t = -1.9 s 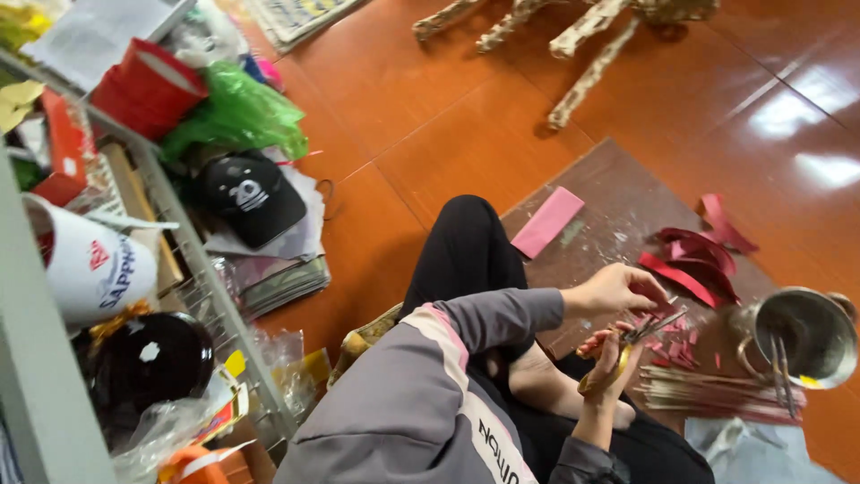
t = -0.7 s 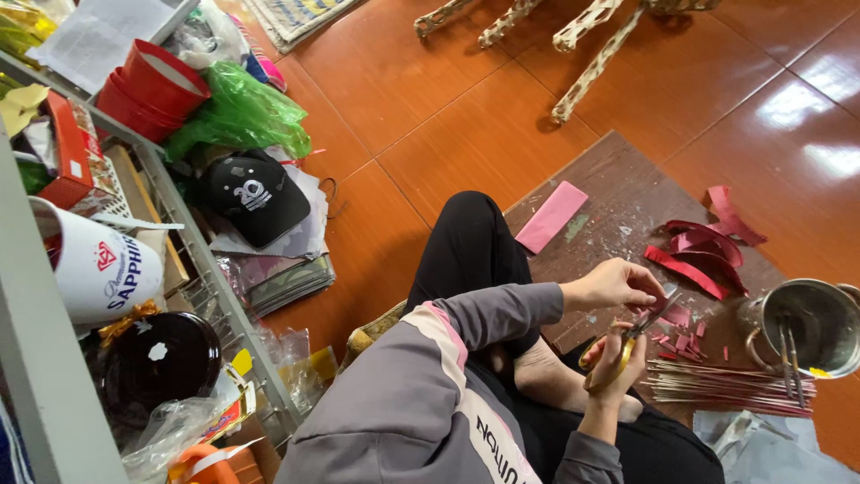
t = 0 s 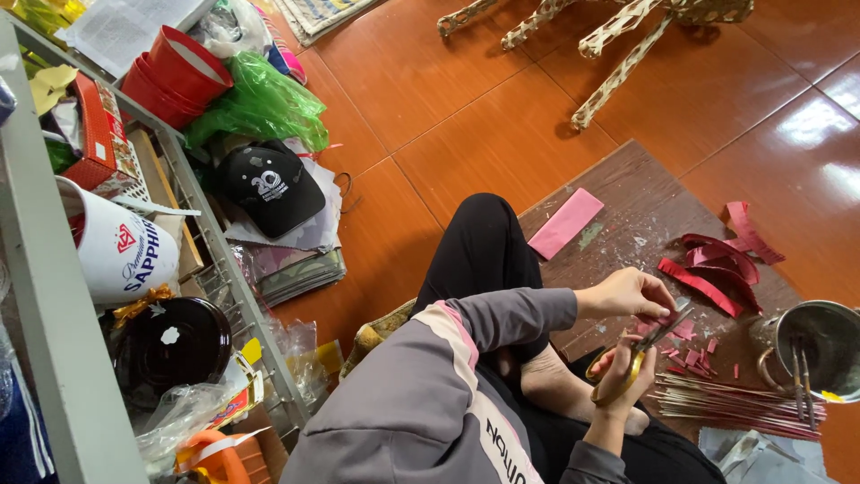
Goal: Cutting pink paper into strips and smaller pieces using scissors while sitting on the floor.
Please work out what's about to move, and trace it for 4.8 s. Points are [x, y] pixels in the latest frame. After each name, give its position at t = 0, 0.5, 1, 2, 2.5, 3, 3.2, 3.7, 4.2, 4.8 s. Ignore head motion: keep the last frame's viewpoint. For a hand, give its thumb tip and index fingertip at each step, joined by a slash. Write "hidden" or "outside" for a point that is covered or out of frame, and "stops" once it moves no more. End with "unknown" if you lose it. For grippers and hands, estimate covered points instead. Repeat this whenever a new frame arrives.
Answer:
gold-handled scissors: [640, 350] [641, 349] [637, 348] [638, 348] [697, 321] [652, 321] [665, 376] [674, 376] [650, 348] [611, 317]
folded pink paper sheet: [566, 223] [566, 223] [566, 223] [566, 223] [566, 223] [566, 223] [566, 223] [566, 223] [594, 234] [661, 233]
pink paper strip: [672, 324] [676, 330] [676, 328] [654, 314] [739, 286] [701, 260] stops
left hand: [668, 315]/[675, 310] [672, 321]/[678, 313] [670, 318]/[674, 311] [674, 304]/[676, 295] [724, 275]/[718, 268] [654, 277]/[648, 274] [688, 320]/[687, 314] [549, 233]/[542, 219] [577, 250]/[570, 245] [634, 263]/[628, 251]
right hand: [626, 339]/[626, 347] [627, 336]/[627, 345] [622, 339]/[624, 337] [647, 338]/[642, 339] [696, 311]/[701, 306] [650, 312]/[655, 316] [653, 363]/[664, 365] [662, 358]/[661, 362] [638, 335]/[643, 337] [599, 305]/[603, 301]

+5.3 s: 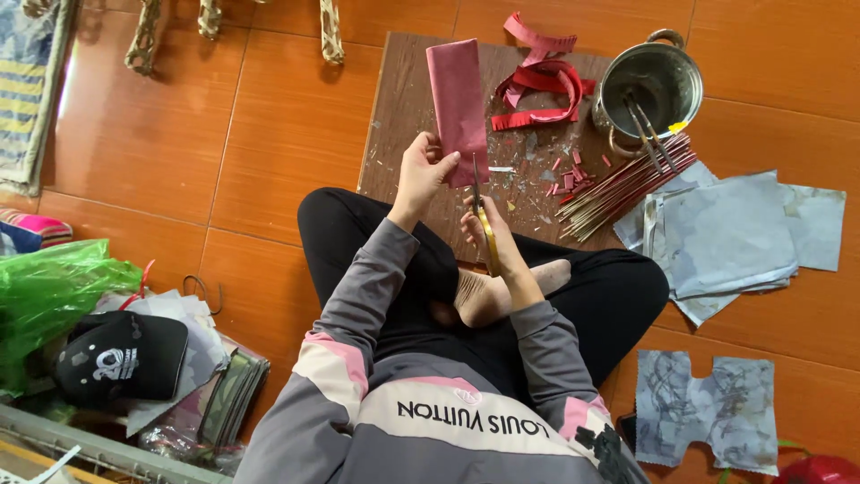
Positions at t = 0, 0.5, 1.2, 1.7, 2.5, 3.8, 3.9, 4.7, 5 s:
gold-handled scissors: [480, 212] [483, 219] [479, 221] [481, 212] [482, 184] [544, 203] [546, 204] [550, 210] [557, 201]
folded pink paper sheet: [458, 112] [470, 124] [468, 156] [470, 165] [464, 179] [411, 138] stops
pink paper strip: hidden hidden hidden hidden [487, 189] [506, 176] [509, 170] [514, 164] [514, 158]
left hand: [459, 152]/[448, 141] [466, 161]/[456, 147] [472, 165]/[466, 171] [465, 163]/[461, 169] [467, 181]/[463, 186] [524, 143]/[528, 140] [535, 145]/[539, 144] [560, 170]/[554, 177] [560, 156]/[555, 163]
right hand: [466, 214]/[464, 203] [467, 219]/[466, 220] [464, 214]/[460, 212] [466, 209]/[464, 217] [470, 171]/[464, 184] [530, 197]/[528, 201] [534, 195]/[530, 196] [539, 204]/[541, 211] [543, 191]/[543, 192]

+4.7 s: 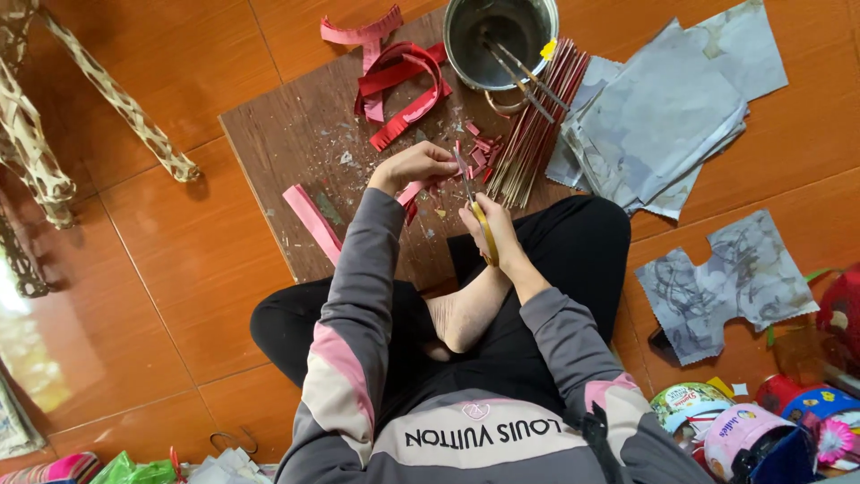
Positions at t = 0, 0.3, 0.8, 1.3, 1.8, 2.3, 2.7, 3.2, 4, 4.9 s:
gold-handled scissors: [476, 208] [475, 201] [464, 210] [463, 214] [465, 226] stops
pink paper strip: [414, 190] [410, 186] [395, 202] [387, 214] [392, 222] [390, 227] [397, 231] [393, 236] [421, 203] [441, 188]
left hand: [460, 169]/[459, 178] [451, 157]/[451, 167] [446, 178]/[439, 188] [446, 178]/[446, 191] [446, 190]/[447, 201] [440, 195]/[439, 210] [441, 210]/[444, 221] [449, 205]/[453, 214] [446, 196]/[448, 212] [448, 178]/[448, 191]
right hand: [461, 210]/[468, 215] [455, 202]/[458, 198] [451, 212]/[450, 210] [446, 218]/[443, 202] [446, 231]/[443, 215] [446, 239]/[442, 220] [446, 232]/[445, 232] [450, 230]/[447, 224] [453, 236]/[454, 231] [452, 241]/[449, 224]

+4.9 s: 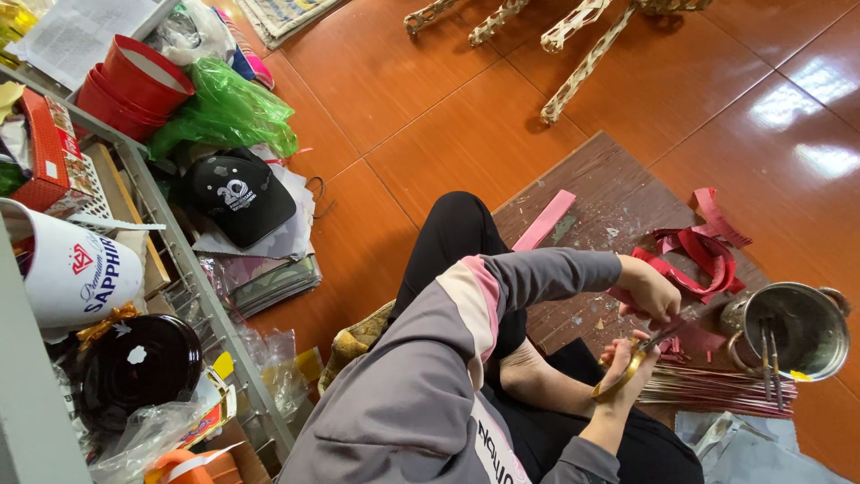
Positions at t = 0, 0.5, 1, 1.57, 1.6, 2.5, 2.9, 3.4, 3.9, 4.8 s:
gold-handled scissors: [641, 351] [641, 355] [642, 355] [639, 353] [639, 354] [635, 348] [623, 361] [621, 352] [614, 356] [641, 354]
pink paper strip: [650, 319] [660, 329] [664, 329] [665, 329] [668, 330] [667, 326] [677, 324] [661, 329] [653, 332] [671, 336]
left hand: [663, 321]/[652, 325] [659, 325]/[645, 331] [665, 331]/[653, 327] [660, 330]/[646, 331] [662, 332]/[648, 333] [659, 322]/[647, 329] [651, 328]/[638, 333] [649, 322]/[635, 330] [643, 325]/[632, 331] [665, 325]/[669, 319]
right hand: [626, 341]/[635, 334] [627, 344]/[631, 340] [625, 348]/[628, 347] [624, 341]/[627, 341] [623, 342]/[625, 342] [619, 339]/[625, 332] [639, 351]/[622, 340] [612, 340]/[614, 337] [607, 338]/[616, 334] [626, 346]/[625, 347]

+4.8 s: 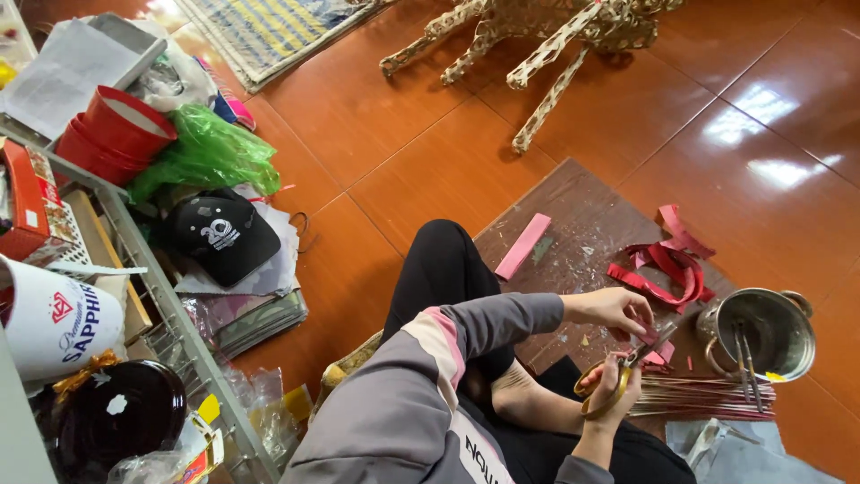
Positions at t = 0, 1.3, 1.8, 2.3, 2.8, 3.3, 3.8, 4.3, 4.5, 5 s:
gold-handled scissors: [628, 363] [625, 358] [622, 361] [622, 359] [608, 363] [641, 287] [672, 388] [642, 369] [638, 371] [598, 338]
folded pink paper sheet: [523, 246] [523, 246] [523, 246] [523, 246] [523, 246] [523, 246] [523, 246] [523, 246] [521, 255] [588, 283]
pink paper strip: [654, 344] [655, 337] [649, 339] [648, 340] [640, 334] [667, 255] [636, 253] stops
left hand: [647, 333]/[651, 327] [650, 330]/[658, 327] [647, 335]/[656, 326] [651, 338]/[656, 326] [638, 326]/[644, 318] [665, 252]/[662, 248] [637, 324]/[639, 317] [511, 241]/[505, 234] [516, 260]/[509, 253] [584, 292]/[590, 296]
right hand: [613, 356]/[612, 358] [617, 348]/[614, 344] [608, 351]/[608, 352] [608, 351]/[605, 353] [601, 347]/[599, 342] [633, 280]/[631, 288] [661, 373]/[649, 379] [628, 355]/[624, 357] [623, 355]/[619, 358] [572, 326]/[586, 320]

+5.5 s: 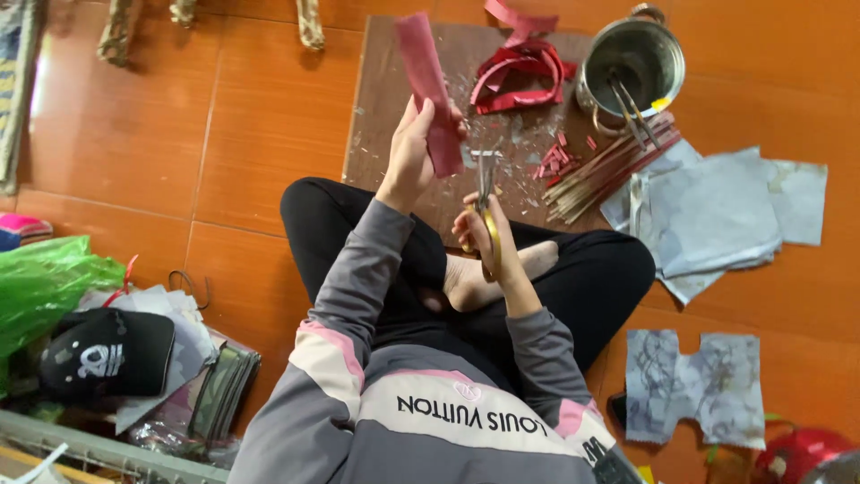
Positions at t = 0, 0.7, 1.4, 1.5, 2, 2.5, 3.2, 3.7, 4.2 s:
gold-handled scissors: [485, 210] [469, 215] [465, 213] [464, 211] [469, 212] [468, 218] [486, 197] [490, 180] [492, 192]
folded pink paper sheet: [429, 94] [448, 99] [448, 120] [448, 123] [453, 134] [451, 151] [477, 178] [478, 194] [464, 180]
left hand: [429, 102]/[439, 90] [444, 106]/[460, 95] [439, 110]/[441, 128] [439, 112]/[441, 133] [444, 123]/[448, 145] [445, 93]/[449, 102] [479, 126]/[475, 139] [490, 142]/[489, 154] [475, 128]/[482, 134]
right hand: [467, 211]/[466, 200] [452, 217]/[451, 208] [448, 209]/[447, 214] [445, 210]/[446, 217] [455, 208]/[459, 189] [449, 215]/[448, 219] [476, 176]/[466, 171] [481, 171]/[465, 172] [469, 198]/[476, 194]

